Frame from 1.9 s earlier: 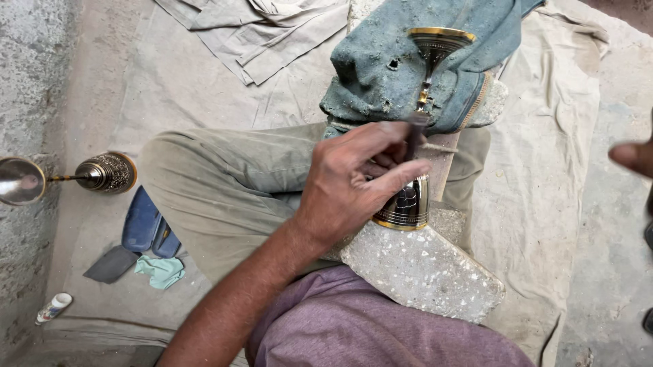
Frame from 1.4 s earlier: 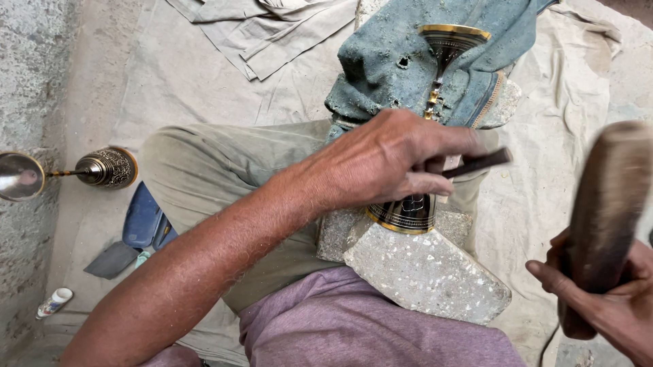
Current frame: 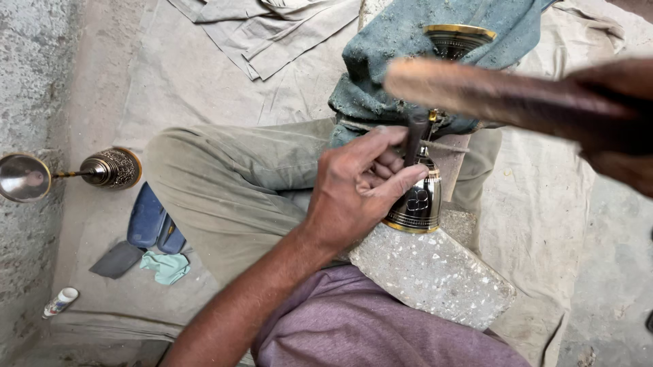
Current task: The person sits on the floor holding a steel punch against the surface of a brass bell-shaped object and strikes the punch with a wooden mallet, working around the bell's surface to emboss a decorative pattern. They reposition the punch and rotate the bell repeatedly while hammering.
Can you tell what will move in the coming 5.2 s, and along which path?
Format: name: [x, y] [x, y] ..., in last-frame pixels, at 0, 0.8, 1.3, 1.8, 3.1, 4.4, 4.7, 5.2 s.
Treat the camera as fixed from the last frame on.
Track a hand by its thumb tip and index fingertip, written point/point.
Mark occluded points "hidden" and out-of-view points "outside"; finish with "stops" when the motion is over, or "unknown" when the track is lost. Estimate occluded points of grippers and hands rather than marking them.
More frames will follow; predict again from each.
dark steel punch: [413, 146] [394, 153] [415, 130] [465, 145] [411, 133] [373, 172] [382, 187] [434, 159]
flat wooden mallet stick: [531, 104] [618, 33] [637, 136] [600, 161] [532, 93] [454, 35] [496, 104] [595, 94]
left hand: [423, 171]/[412, 132] [416, 170]/[398, 153] [426, 163]/[424, 128] [443, 178]/[475, 128] [410, 166]/[409, 125] [395, 191]/[377, 173] [406, 197]/[385, 180] [454, 180]/[442, 165]
right hand: [538, 120]/[565, 88] [543, 109]/[561, 61] [574, 175]/[608, 127] [620, 206]/[607, 190] [556, 112]/[522, 70] [527, 87]/[503, 58] [622, 106]/[582, 74] [564, 165]/[595, 143]

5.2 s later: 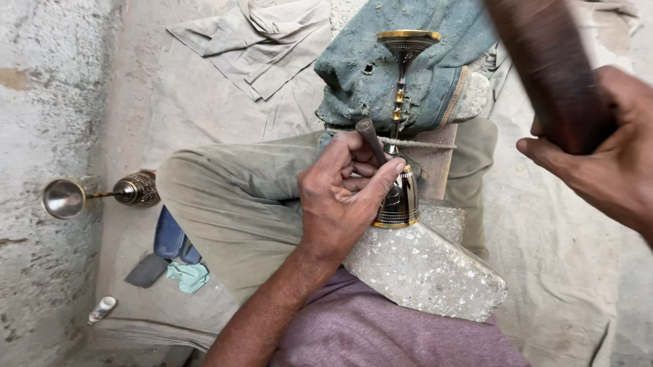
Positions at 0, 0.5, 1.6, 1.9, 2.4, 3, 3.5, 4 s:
dark steel punch: [374, 146] [383, 136] [444, 135] [454, 145] [465, 157] [477, 190] [332, 116] [339, 166]
flat wooden mallet stick: [546, 66] [466, 64] [551, 94] [506, 153] [521, 169] [550, 242] [492, 224] [544, 197]
left hand: [396, 164]/[383, 151] [409, 153]/[387, 155] [443, 163]/[440, 127] [450, 171]/[454, 130] [451, 187]/[458, 152] [452, 212]/[476, 183] [349, 142]/[340, 114] [344, 183]/[343, 156]
right hand: [528, 143]/[555, 117] [565, 86]/[535, 53] [555, 150]/[539, 133] [536, 170]/[529, 157] [524, 209]/[529, 204] [514, 232]/[526, 231] [465, 249]/[477, 235] [482, 238]/[489, 214]

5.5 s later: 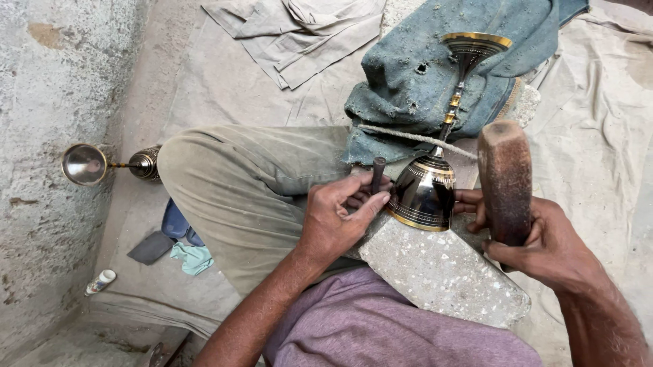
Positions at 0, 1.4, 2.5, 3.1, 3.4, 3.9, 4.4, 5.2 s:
dark steel punch: [377, 179] [458, 168] [474, 154] [514, 206] [407, 171] [412, 166] [291, 149] [450, 157]
flat wooden mallet stick: [507, 192] [565, 205] [647, 95] [582, 251] [523, 225] [522, 226] [534, 249] [543, 217]
left hand: [385, 200]/[384, 178] [464, 199]/[463, 160] [476, 179]/[472, 139] [477, 195]/[514, 195] [440, 200]/[412, 161] [459, 226]/[422, 154] [292, 165]/[292, 142] [447, 183]/[444, 147]
right hand: [489, 252]/[481, 229] [536, 249]/[544, 217] [579, 176]/[587, 142] [536, 263]/[554, 260] [486, 243]/[492, 237] [490, 229]/[489, 228] [500, 245]/[501, 242] [513, 226]/[517, 206]

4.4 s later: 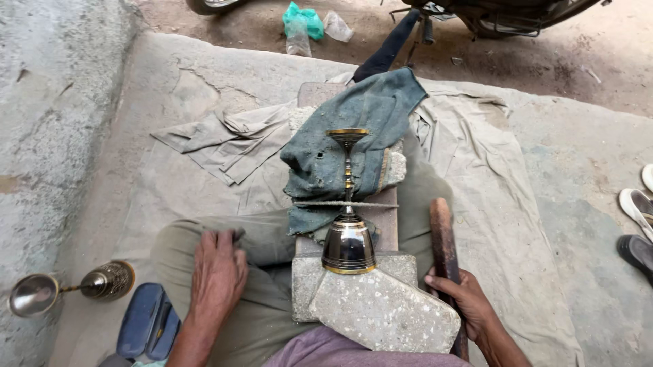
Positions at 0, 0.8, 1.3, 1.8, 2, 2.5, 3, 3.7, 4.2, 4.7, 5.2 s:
dark steel punch: [235, 234] [346, 213] [343, 207] [361, 209] [374, 214] [394, 245] [389, 259] [380, 222] [391, 239] [375, 231] [340, 209]
flat wooden mallet stick: [447, 270] [445, 243] [479, 151] [447, 190] [466, 216] [484, 268] [512, 292] [485, 246] [498, 279] [497, 280] [436, 144]
left hand: [238, 248]/[235, 229] [349, 233]/[341, 208] [353, 227]/[339, 198] [361, 231]/[359, 199] [369, 235]/[372, 206] [375, 237]/[400, 238] [369, 250]/[385, 252] [370, 245]/[388, 206] [371, 253]/[396, 230] [369, 249]/[389, 218] [346, 231]/[338, 201]
right hand: [421, 274]/[424, 272] [426, 256]/[427, 239] [472, 210]/[470, 190] [467, 206]/[458, 187] [486, 242]/[486, 222] [455, 264]/[468, 265] [459, 267]/[470, 261] [446, 276]/[457, 270] [457, 274]/[464, 277] [459, 265]/[471, 268] [426, 191]/[434, 179]

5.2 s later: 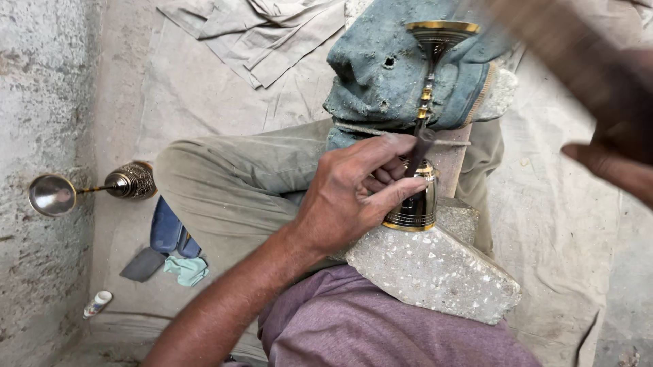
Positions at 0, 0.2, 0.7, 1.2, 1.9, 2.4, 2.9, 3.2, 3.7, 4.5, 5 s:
dark steel punch: [417, 156] [393, 156] [396, 161] [422, 157] [501, 165] [498, 199] [466, 148] [427, 147] [408, 149] [435, 146] [476, 151]
flat wooden mallet stick: [576, 61] [491, 101] [497, 73] [639, 82] [577, 227] [564, 224] [565, 115] [518, 111] [649, 85] [622, 69] [588, 109]
left hand: [421, 188]/[416, 144] [411, 180]/[397, 145] [410, 186]/[392, 151] [436, 186]/[423, 147] [479, 188]/[523, 145] [466, 194]/[520, 188] [455, 178]/[465, 134] [433, 173]/[421, 136] [433, 167]/[412, 157] [454, 169]/[436, 148] [471, 179]/[472, 137]
right hand: [531, 133]/[548, 116] [542, 130]/[559, 109] [535, 131]/[557, 99] [555, 151]/[580, 115] [526, 230]/[548, 223] [536, 229]/[556, 222] [565, 168]/[572, 137] [579, 131]/[583, 93] [607, 119]/[593, 83] [585, 126]/[562, 87] [584, 184]/[597, 147]

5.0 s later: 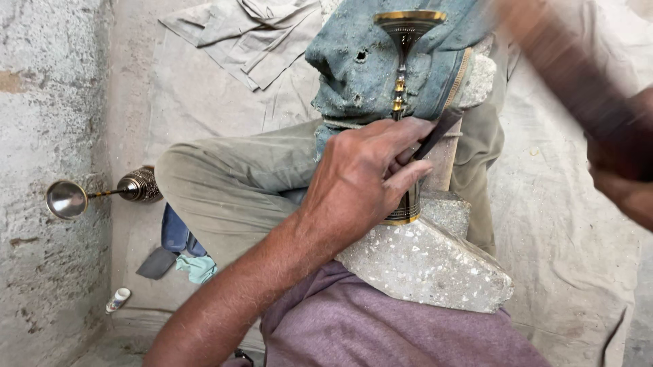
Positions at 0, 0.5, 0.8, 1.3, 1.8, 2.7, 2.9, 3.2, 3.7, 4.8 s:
dark steel punch: [434, 137] [465, 162] [465, 186] [452, 206] [339, 133] [374, 129] [376, 128] [422, 138] [437, 153] [400, 127]
flat wooden mallet stick: [576, 87] [534, 182] [540, 210] [571, 229] [616, 66] outside [530, 44] [603, 218] [610, 221] [621, 167]
left hand: [432, 166]/[428, 122] [446, 191]/[459, 154] [428, 183]/[466, 174] [422, 215]/[460, 197] [367, 152]/[347, 145] [385, 156]/[371, 130] [389, 153]/[380, 126] [412, 171]/[430, 121] [410, 185]/[449, 136] [394, 166]/[400, 119]
right hand: [577, 167]/[587, 127] [532, 220]/[539, 212] [515, 219]/[529, 210] [525, 219]/[539, 221] [550, 148]/[558, 129] [538, 75]/[521, 39] [549, 107]/[553, 81] [560, 203]/[586, 196] [533, 244]/[557, 239] [552, 150]/[569, 125]

